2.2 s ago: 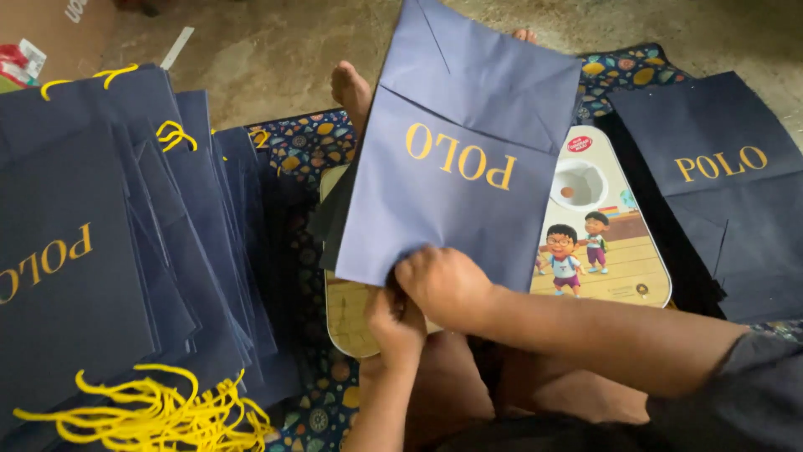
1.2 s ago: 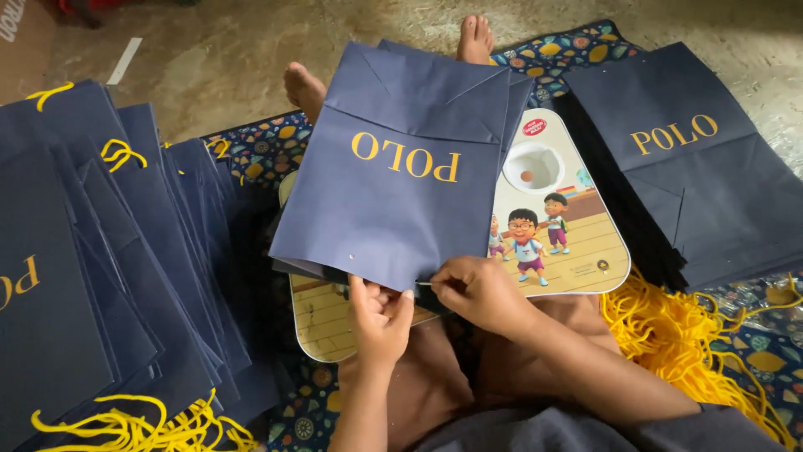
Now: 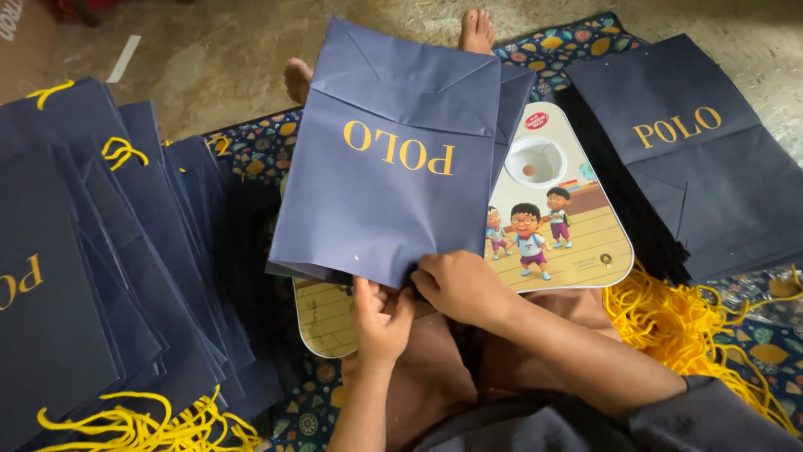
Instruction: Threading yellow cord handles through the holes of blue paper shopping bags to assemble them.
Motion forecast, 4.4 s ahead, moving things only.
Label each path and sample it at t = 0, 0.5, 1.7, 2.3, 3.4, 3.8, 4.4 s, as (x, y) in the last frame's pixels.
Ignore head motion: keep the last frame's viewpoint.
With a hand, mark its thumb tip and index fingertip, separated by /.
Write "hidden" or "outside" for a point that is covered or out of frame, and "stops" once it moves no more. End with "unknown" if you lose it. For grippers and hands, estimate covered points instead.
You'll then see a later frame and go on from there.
navy POLO paper bag: (394, 153) (417, 153) (406, 174) stops
yellow cord: hidden hidden hidden (477, 308) (395, 203) (376, 182) (373, 174)
left hand: (412, 288)/(361, 254) (396, 295)/(357, 255) (460, 121)/(463, 95) (458, 325)/(478, 326) (382, 316)/(374, 301) (331, 293)/(310, 273) (324, 258)/(318, 245)
right hand: (420, 280)/(440, 283) (423, 274)/(432, 273) (593, 290)/(586, 286) (574, 379)/(571, 379) (391, 321)/(376, 293) (364, 235)/(352, 225) (352, 242)/(348, 239)

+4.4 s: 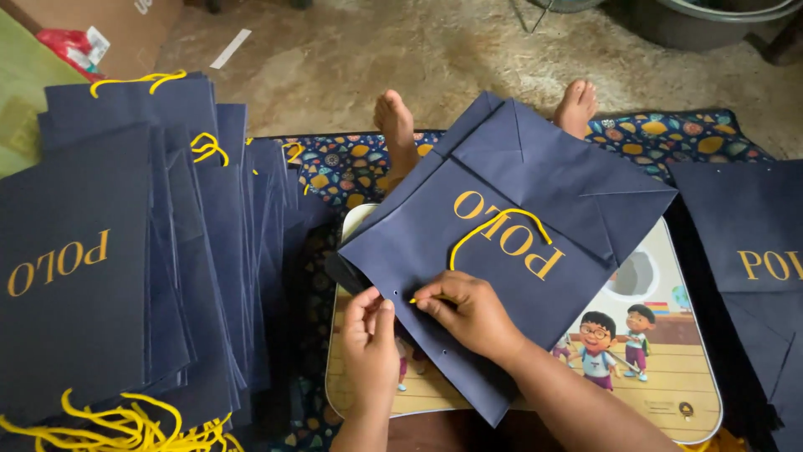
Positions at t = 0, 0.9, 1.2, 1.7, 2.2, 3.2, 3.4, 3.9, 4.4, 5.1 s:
yellow cord: (467, 236) (462, 237) (462, 239) (465, 239) (463, 241) (458, 238) (453, 242) (456, 255) (443, 257) (429, 257)
left hand: (389, 308)/(383, 290) (397, 308)/(397, 300) (401, 310)/(400, 300) (407, 311)/(407, 302) (405, 311)/(405, 301) (393, 314)/(397, 293) (364, 313)/(361, 299) (322, 319)/(317, 309) (360, 326)/(345, 313) (427, 358)/(416, 356)
right hand: (425, 304)/(422, 299) (415, 298)/(415, 291) (420, 296)/(416, 291) (422, 306)/(420, 298) (422, 300)/(426, 279) (408, 323)/(418, 284) (416, 316)/(421, 286) (431, 296)/(432, 279) (533, 258)/(524, 247) (477, 341)/(469, 334)

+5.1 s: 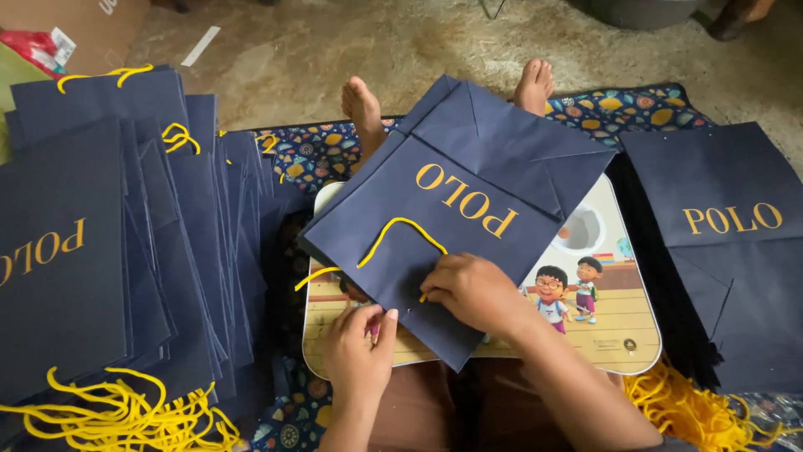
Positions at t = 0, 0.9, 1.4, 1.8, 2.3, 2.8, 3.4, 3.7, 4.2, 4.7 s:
yellow cord: (389, 223) (388, 212) (393, 209) (392, 211) (390, 211) (395, 209) (398, 210) (399, 211) (398, 207) (408, 234)
left hand: (391, 314)/(382, 314) (386, 305)/(367, 269) (396, 303)/(380, 268) (397, 305)/(392, 290) (401, 307)/(396, 289) (405, 306)/(400, 288) (404, 304)/(403, 286) (408, 304)/(404, 284) (409, 308)/(403, 280) (321, 319)/(311, 306)
right hand: (436, 296)/(429, 290) (421, 289)/(421, 286) (421, 299)/(416, 296) (415, 299)/(415, 293) (415, 297)/(413, 287) (411, 295)/(413, 285) (414, 295)/(414, 289) (415, 295)/(420, 286) (406, 316)/(412, 281) (423, 301)/(421, 274)

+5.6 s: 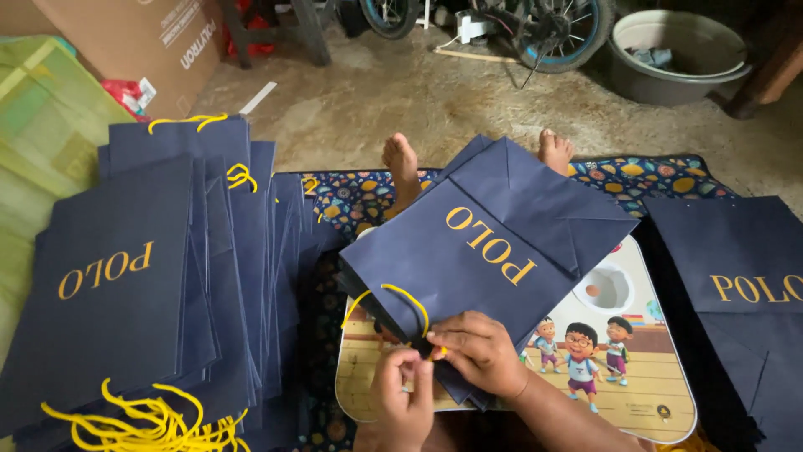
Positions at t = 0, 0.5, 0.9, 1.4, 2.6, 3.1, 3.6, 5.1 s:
left hand: (428, 365)/(424, 356) (412, 350)/(421, 356) (417, 355)/(418, 350) (426, 352)/(426, 346) (427, 353)/(429, 348) (412, 350)/(409, 345) (395, 349)/(390, 348) (413, 351)/(404, 345)
right hand: (438, 350)/(430, 337) (435, 363)/(436, 361) (436, 366)/(427, 362) (435, 350)/(438, 340) (436, 344)/(429, 345) (428, 352)/(421, 345) (427, 347)/(413, 344) (428, 333)/(418, 336)

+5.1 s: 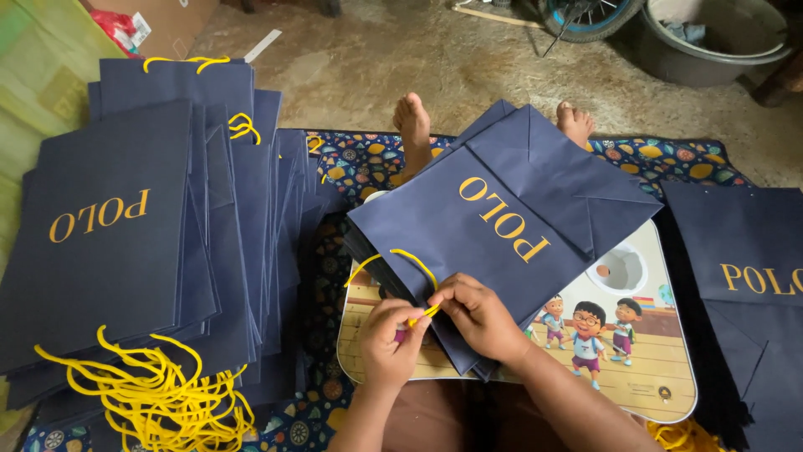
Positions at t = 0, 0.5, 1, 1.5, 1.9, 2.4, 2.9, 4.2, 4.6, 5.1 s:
left hand: (428, 319)/(420, 313) (428, 320)/(421, 303) (428, 317)/(419, 312) (424, 315)/(422, 312) (419, 315)/(418, 314) (438, 325)/(423, 303) (428, 321)/(422, 322) (430, 327)/(425, 336) (429, 330)/(425, 341) (423, 320)/(417, 310)
right hand: (443, 302)/(433, 305) (436, 319)/(425, 310) (438, 312)/(436, 311) (435, 318)/(427, 313) (440, 318)/(418, 308) (440, 313)/(434, 311) (435, 314)/(431, 314) (435, 313)/(432, 314) (436, 313)/(433, 315) (437, 306)/(435, 305)

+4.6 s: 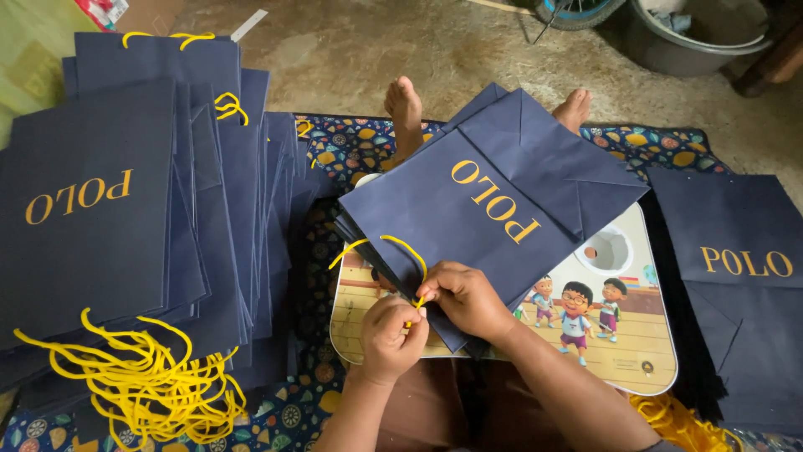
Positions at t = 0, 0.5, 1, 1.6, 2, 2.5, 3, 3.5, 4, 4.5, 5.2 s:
left hand: (421, 308)/(417, 319) (415, 300)/(409, 290) (415, 294)/(411, 290) (419, 294)/(422, 297) (418, 295)/(421, 300) (420, 298)/(421, 307) (417, 297)/(409, 282) (429, 300)/(421, 301) (430, 304)/(417, 316) (427, 306)/(415, 326) (359, 261)/(357, 253)
right hand: (427, 293)/(425, 295) (429, 286)/(426, 286) (431, 286)/(429, 282) (425, 303)/(421, 290) (425, 299)/(422, 296) (427, 300)/(426, 299) (429, 294)/(426, 293) (427, 297)/(425, 296) (425, 294)/(422, 302) (425, 297)/(421, 304) (444, 285)/(440, 285)

